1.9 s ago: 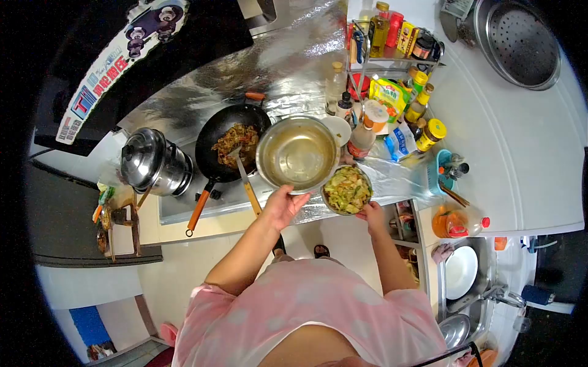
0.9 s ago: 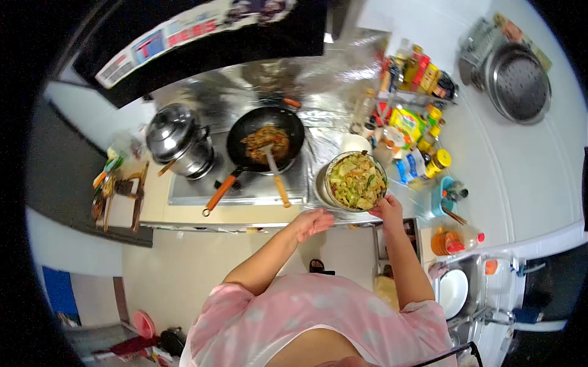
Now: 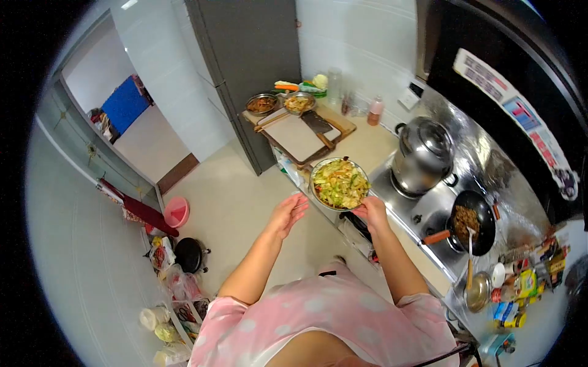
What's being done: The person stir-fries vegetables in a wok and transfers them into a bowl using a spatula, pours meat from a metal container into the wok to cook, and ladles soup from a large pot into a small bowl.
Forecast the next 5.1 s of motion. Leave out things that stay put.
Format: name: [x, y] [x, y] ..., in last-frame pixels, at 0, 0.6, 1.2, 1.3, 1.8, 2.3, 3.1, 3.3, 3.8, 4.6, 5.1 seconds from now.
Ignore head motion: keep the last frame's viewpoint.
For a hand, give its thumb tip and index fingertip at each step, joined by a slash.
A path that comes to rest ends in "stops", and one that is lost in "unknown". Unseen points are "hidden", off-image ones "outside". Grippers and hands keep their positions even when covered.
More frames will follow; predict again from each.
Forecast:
steel bowl of stir-fried green cabbage: [340, 184] [282, 141] [277, 127] stops
blue bowl with white interior and dark rim: hidden hidden hidden hidden hidden hidden hidden hidden [456, 325] [445, 331] outside
left hand: [296, 197]/[301, 195] [244, 152]/[248, 153] [243, 133]/[245, 134] [244, 129]/[246, 131] [268, 120]/[272, 124] [327, 171]/[329, 173] [417, 347]/[416, 347] [428, 342]/[429, 339] [436, 328]/[436, 325] [436, 328]/[436, 325] outside
right hand: [363, 198]/[361, 200] [295, 147]/[296, 149] [286, 135]/[287, 136] [285, 131]/[286, 133] [305, 143]/[303, 145] [359, 227]/[355, 219] outside outside/[414, 365] [445, 336]/[440, 336] [436, 333]/[436, 333] outside

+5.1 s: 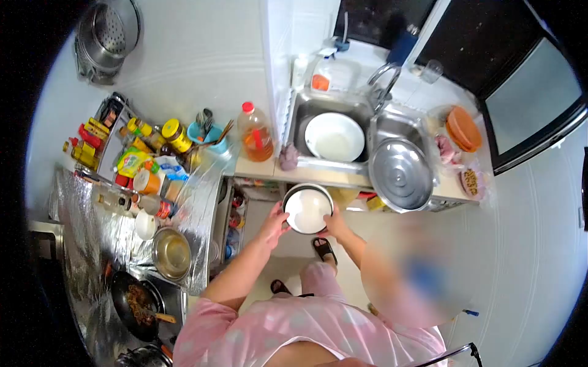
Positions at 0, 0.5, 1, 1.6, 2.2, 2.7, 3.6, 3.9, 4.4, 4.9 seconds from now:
blue bowl with white interior and dark rim: [308, 210] hidden hidden [316, 151] outside outside outside outside outside outside
white bowl with flower pattern: [307, 188] [364, 74] [372, 70] [298, 177] [231, 364] outside outside outside outside outside
left hand: [289, 215]/[282, 203] [350, 91]/[340, 71] [361, 85]/[354, 70] [289, 170]/[285, 165] outside outside outside outside outside outside
right hand: [327, 215]/[331, 198] [389, 92]/[398, 65] [394, 85]/[403, 60] [330, 164]/[322, 171] [244, 354]/[248, 356] outside outside outside outside outside

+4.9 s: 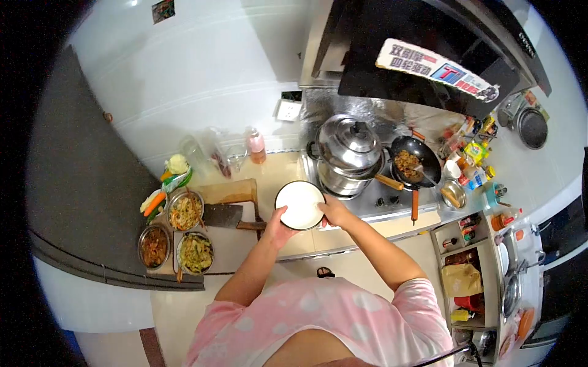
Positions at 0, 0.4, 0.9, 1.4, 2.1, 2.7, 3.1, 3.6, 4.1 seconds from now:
blue bowl with white interior and dark rim: [300, 205] [293, 204] [276, 208] [235, 221] [217, 241] [229, 238] [242, 230] [312, 205] [331, 197]
domed steel pot lid: [350, 144] [347, 142] [348, 141] [259, 149] [242, 176] [265, 177] stops
steel ladle with wooden handle: [383, 179] [383, 179] [383, 179] [383, 179] [383, 179] [383, 179] [383, 179] [371, 175] [364, 172]
left hand: [285, 206]/[294, 203] [280, 209]/[287, 204] [264, 213]/[271, 209] [224, 231]/[230, 222] [207, 251]/[213, 247] [218, 247]/[223, 245] [229, 239]/[233, 237] [308, 220]/[305, 194] [330, 209]/[321, 187]
right hand: [319, 204]/[316, 201] [353, 130]/[360, 114] [352, 122]/[351, 113] [271, 126]/[274, 115] [260, 181]/[257, 175] [294, 164]/[290, 172] [295, 170]/[299, 171] [384, 186]/[380, 171] [382, 178]/[377, 165]

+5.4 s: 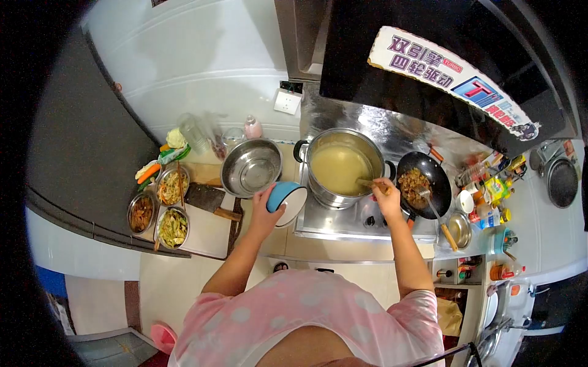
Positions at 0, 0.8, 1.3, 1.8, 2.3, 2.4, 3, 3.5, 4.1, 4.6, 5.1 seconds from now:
blue bowl with white interior and dark rim: [287, 202] [298, 197] [302, 198] [296, 195] [297, 192] [297, 192] [294, 195] [295, 197] [299, 198] [295, 195] [296, 194]
steel ladle with wooden handle: [371, 184] [374, 190] [376, 193] [342, 217] [351, 205] [359, 200] [363, 183] [365, 188] [369, 197] [342, 220] [366, 196]
left hand: [284, 207]/[274, 185] [278, 194]/[284, 196] [284, 195]/[287, 196] [273, 195]/[279, 196] [274, 192]/[282, 191] [274, 192]/[282, 192] [271, 195]/[281, 195] [273, 196]/[281, 195] [278, 197]/[286, 196] [271, 195]/[282, 195] [273, 194]/[283, 193]
right hand: [373, 187]/[376, 181] [395, 198]/[393, 194] [398, 205]/[395, 200] [352, 238]/[352, 229] [368, 232]/[369, 222] [388, 219]/[384, 212] [368, 197]/[369, 191] [384, 196]/[382, 191] [397, 209]/[393, 203] [348, 255]/[342, 248] [396, 209]/[392, 204]

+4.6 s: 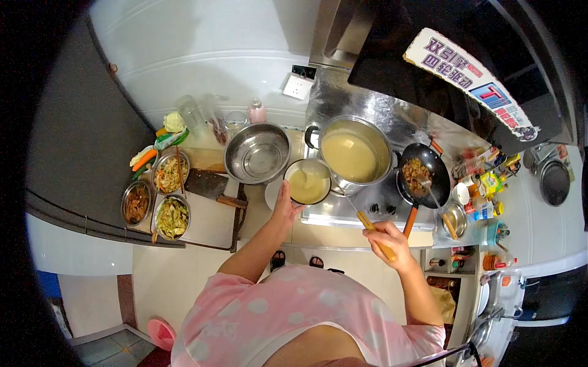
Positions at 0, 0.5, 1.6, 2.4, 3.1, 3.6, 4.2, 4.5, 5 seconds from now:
steel ladle with wooden handle: [355, 207] [378, 184] [360, 166] [383, 173] [350, 203] [380, 175] [369, 172] [372, 173] [383, 172]
right hand: [372, 240]/[368, 234] [414, 197]/[409, 192] [379, 174]/[377, 170] [413, 182]/[409, 179] [368, 237]/[364, 229] [412, 192]/[409, 188] [380, 184]/[380, 179] [392, 182]/[390, 178] [410, 180]/[407, 177]

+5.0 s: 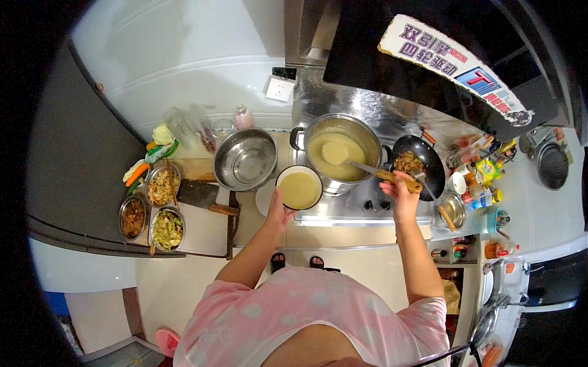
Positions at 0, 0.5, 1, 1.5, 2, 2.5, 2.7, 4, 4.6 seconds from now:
steel ladle with wooden handle: [370, 170] [358, 191] [344, 210] [367, 167] [352, 167] [360, 168] [369, 170] [367, 185] [357, 169]
right hand: [399, 176]/[395, 173] [397, 193]/[390, 191] [366, 241]/[361, 236] [384, 185]/[385, 178] [365, 177]/[365, 171] [384, 175]/[382, 171] [396, 175]/[392, 171] [401, 199]/[399, 192] [363, 187]/[364, 180]

